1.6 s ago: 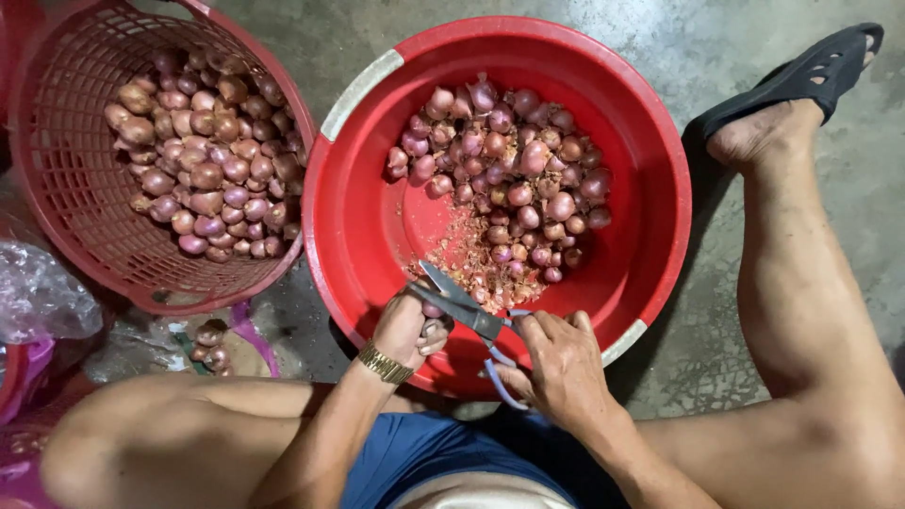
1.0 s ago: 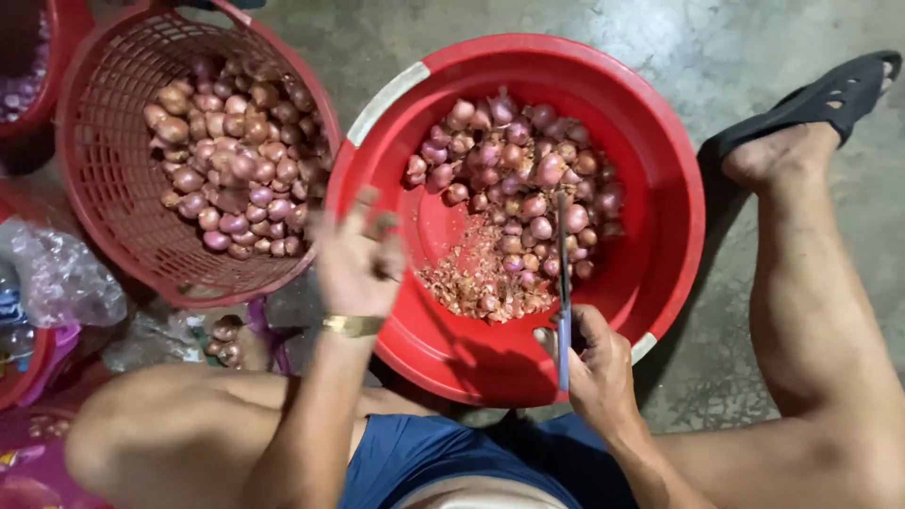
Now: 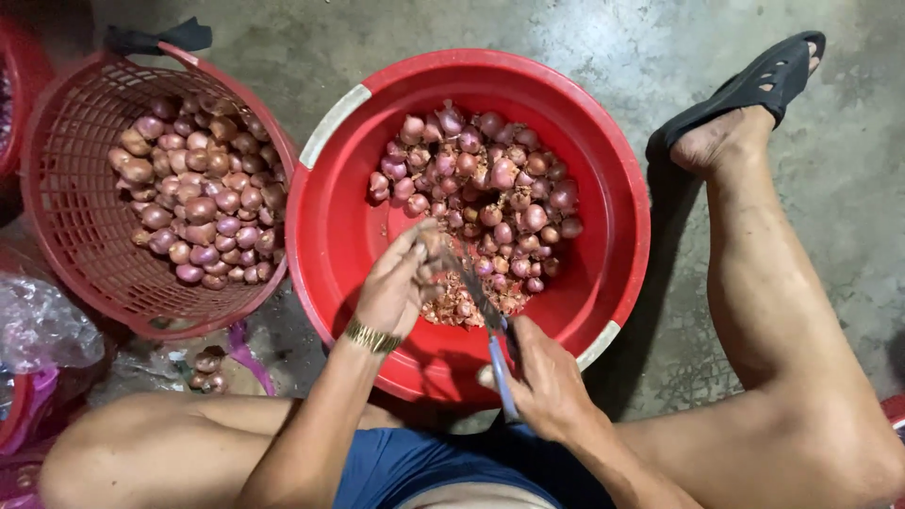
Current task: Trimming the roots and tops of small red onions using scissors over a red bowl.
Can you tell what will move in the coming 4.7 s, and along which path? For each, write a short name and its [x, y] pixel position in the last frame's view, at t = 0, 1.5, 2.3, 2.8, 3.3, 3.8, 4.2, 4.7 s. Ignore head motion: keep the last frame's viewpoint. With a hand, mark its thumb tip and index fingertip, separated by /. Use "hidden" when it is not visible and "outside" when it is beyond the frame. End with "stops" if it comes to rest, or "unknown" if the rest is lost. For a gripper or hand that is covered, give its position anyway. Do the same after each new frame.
small reddish-brown onion: [430, 243] [435, 300] [433, 291] [436, 280] [420, 278] [430, 277] [396, 269] [350, 255]
left hand: [421, 245]/[433, 216] [440, 313]/[428, 295] [428, 296]/[428, 276] [425, 287]/[430, 260] [396, 268]/[423, 276] [434, 281]/[444, 276] [383, 254]/[402, 265] [357, 243]/[351, 231]
right hand: [480, 373]/[510, 347] [484, 364]/[507, 362] [467, 375]/[503, 350] [472, 363]/[504, 367] [469, 375]/[502, 342] [491, 349]/[508, 341] [482, 358]/[504, 349] [494, 353]/[509, 343]

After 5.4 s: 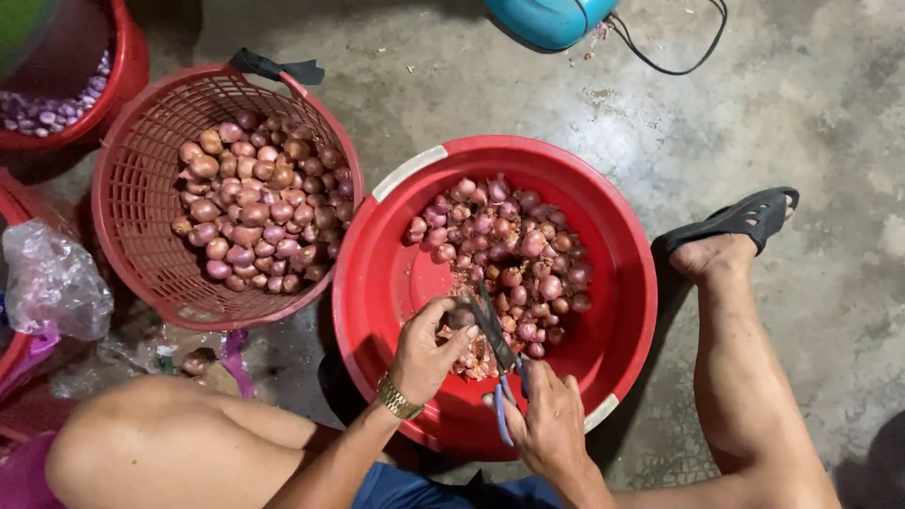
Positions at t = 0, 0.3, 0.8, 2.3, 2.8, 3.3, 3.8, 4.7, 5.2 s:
scissors with lavender handles: [503, 359] [511, 362] [524, 354] [504, 371] stops
small reddish-brown onion: [461, 317] [433, 304] hidden hidden hidden hidden hidden hidden hidden
small pinkish-red onion: hidden hidden hidden [465, 330] [455, 297] [460, 315] [464, 315] [460, 309] [449, 311]
left hand: [472, 333]/[469, 309] [435, 294]/[442, 289] [489, 255]/[494, 227] [474, 345]/[474, 315] [448, 306]/[453, 281] [453, 317]/[459, 298] [452, 314]/[463, 300] [465, 327]/[456, 295] [439, 303]/[449, 305]
right hand: [494, 395]/[518, 372] [496, 392]/[513, 397] [502, 384]/[513, 385] [491, 400]/[509, 402] [494, 400]/[513, 381] [485, 398]/[515, 365] [483, 397]/[516, 384] [497, 391]/[515, 391] [487, 391]/[510, 395]

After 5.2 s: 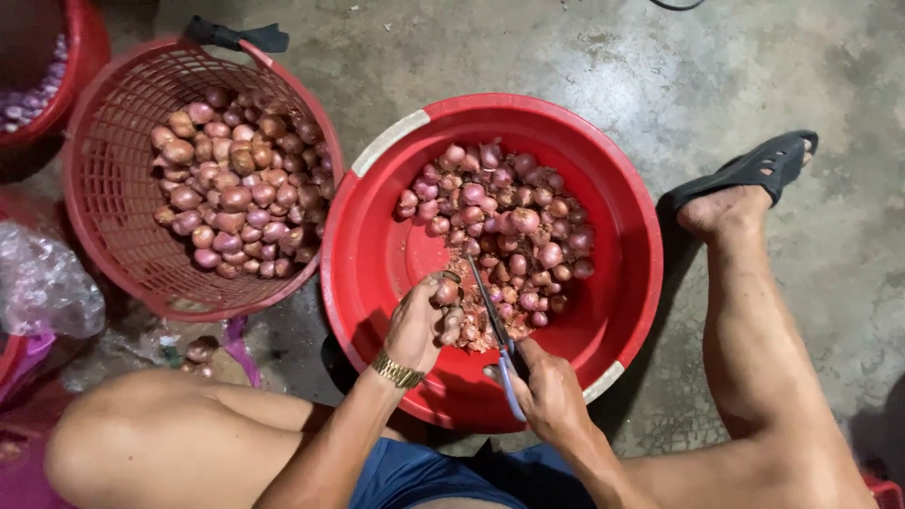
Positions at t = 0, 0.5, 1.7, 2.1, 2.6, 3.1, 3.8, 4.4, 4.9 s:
scissors with lavender handles: [503, 342] [540, 329] [495, 334] [490, 324] [505, 323] [495, 319] [503, 322] [491, 322] [493, 326]
round purple onion: hidden hidden [437, 294] [451, 306] [454, 285] [453, 271] [444, 273] [445, 286] [429, 277]
left hand: [435, 284]/[446, 285] [211, 220]/[284, 197] [448, 314]/[445, 275] [447, 317]/[450, 309] [460, 296]/[461, 265] [434, 281]/[440, 269] [427, 271]/[445, 257] [436, 278]/[449, 282] [414, 270]/[438, 262]
right hand: [489, 371]/[513, 372] [534, 370]/[556, 376] [484, 390]/[522, 352] [479, 373]/[517, 339] [496, 353]/[518, 358] [483, 369]/[523, 328] [492, 359]/[527, 349] [490, 360]/[525, 349] [482, 370]/[520, 343]

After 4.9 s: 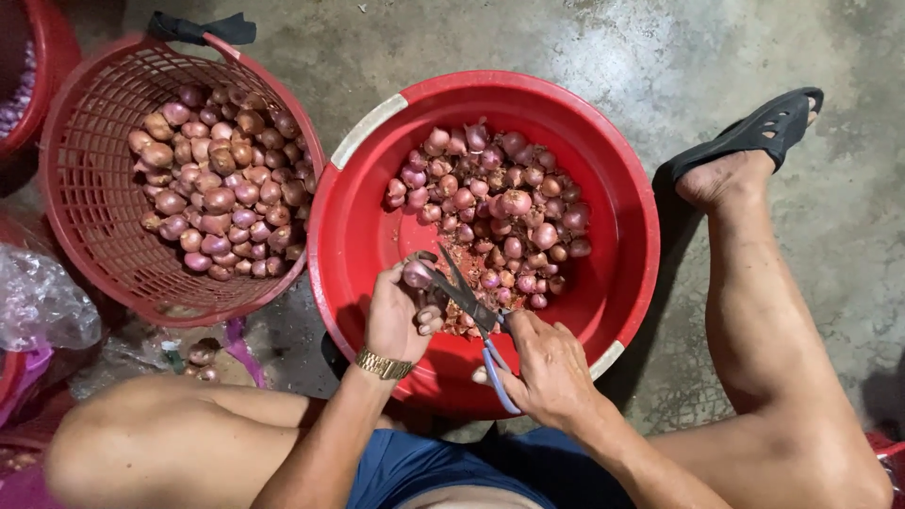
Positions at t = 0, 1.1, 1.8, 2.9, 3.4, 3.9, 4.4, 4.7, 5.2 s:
scissors with lavender handles: [484, 320] [523, 294] [483, 324] [487, 307] [491, 316] [494, 316] [486, 324] [498, 322] [496, 320]
round purple onion: [417, 274] [247, 146] stops
large oval pink onion: [516, 202] hidden [435, 286] [435, 270] [441, 279] [415, 279] [434, 300] [445, 287] [438, 294]
left hand: [400, 269]/[425, 259] [451, 200]/[461, 185] [438, 297]/[450, 279] [439, 299]/[434, 250] [457, 296]/[446, 288] [403, 273]/[423, 256] [423, 278]/[440, 291] [457, 298]/[457, 263] [461, 298]/[467, 271]
right hand: [475, 365]/[513, 334] [522, 323]/[522, 329] [475, 368]/[509, 350] [480, 353]/[521, 308] [491, 356]/[526, 344] [489, 354]/[521, 333] [482, 358]/[516, 338] [496, 344]/[509, 346] [485, 356]/[509, 349]

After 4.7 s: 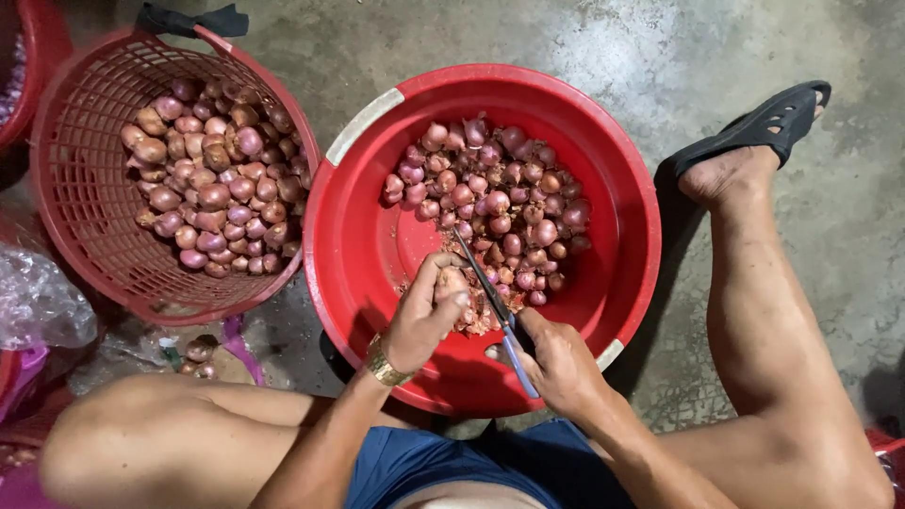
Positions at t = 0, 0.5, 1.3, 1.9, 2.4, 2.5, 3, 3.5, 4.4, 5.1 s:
scissors with lavender handles: [505, 321] [503, 319] [501, 319] [487, 320] [503, 318] [497, 317] [507, 316] [502, 328] [555, 286] [522, 303]
large oval pink onion: [451, 286] [444, 293] [433, 274] [425, 276] [437, 271] [441, 269] [440, 263] [443, 270] [235, 168] [235, 168]
round copper-pink onion: [496, 202] [496, 202] [496, 202] [496, 202] [496, 202] [496, 202] [496, 202] [496, 202] [496, 202] [454, 219]
left hand: [463, 297]/[463, 261] [468, 297]/[474, 270] [425, 262]/[442, 238] [376, 249]/[428, 248] [450, 289]/[443, 245] [451, 295]/[444, 246] [452, 271]/[438, 236] [453, 284]/[428, 257] [450, 222]/[442, 199] [462, 220]/[470, 201]
right hand: [503, 344]/[516, 346] [492, 356]/[516, 349] [495, 349]/[518, 352] [488, 363]/[515, 320] [493, 360]/[533, 347] [492, 358]/[524, 326] [509, 352]/[529, 338] [499, 354]/[529, 361] [538, 315]/[547, 322] [516, 334]/[529, 338]

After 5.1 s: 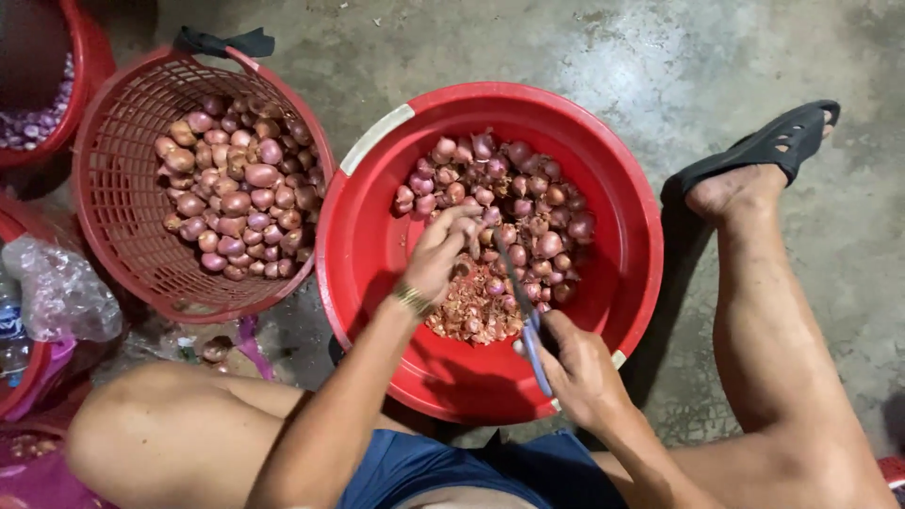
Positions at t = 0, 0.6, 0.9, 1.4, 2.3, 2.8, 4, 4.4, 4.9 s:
scissors with lavender handles: [527, 314] [488, 327] [502, 327] [488, 326] [513, 327] [499, 324] [498, 333] [500, 343] [551, 312]
round copper-pink onion: [464, 229] [433, 282] [421, 282] [434, 289] [431, 272] [448, 279] [450, 304] [452, 314] [271, 224]
left hand: [472, 231]/[480, 212] [443, 310]/[437, 261] [423, 280]/[433, 271] [425, 276]/[454, 288] [444, 285]/[437, 256] [458, 310]/[448, 253] [464, 331]/[482, 281] [461, 339]/[481, 273] [280, 226]/[342, 220]
right hand: [521, 344]/[533, 349] [490, 372]/[518, 326] [490, 379]/[517, 337] [484, 374]/[514, 331] [501, 369]/[532, 359] [495, 369]/[529, 333] [487, 390]/[526, 324] [503, 374]/[533, 367] [528, 339]/[551, 346]

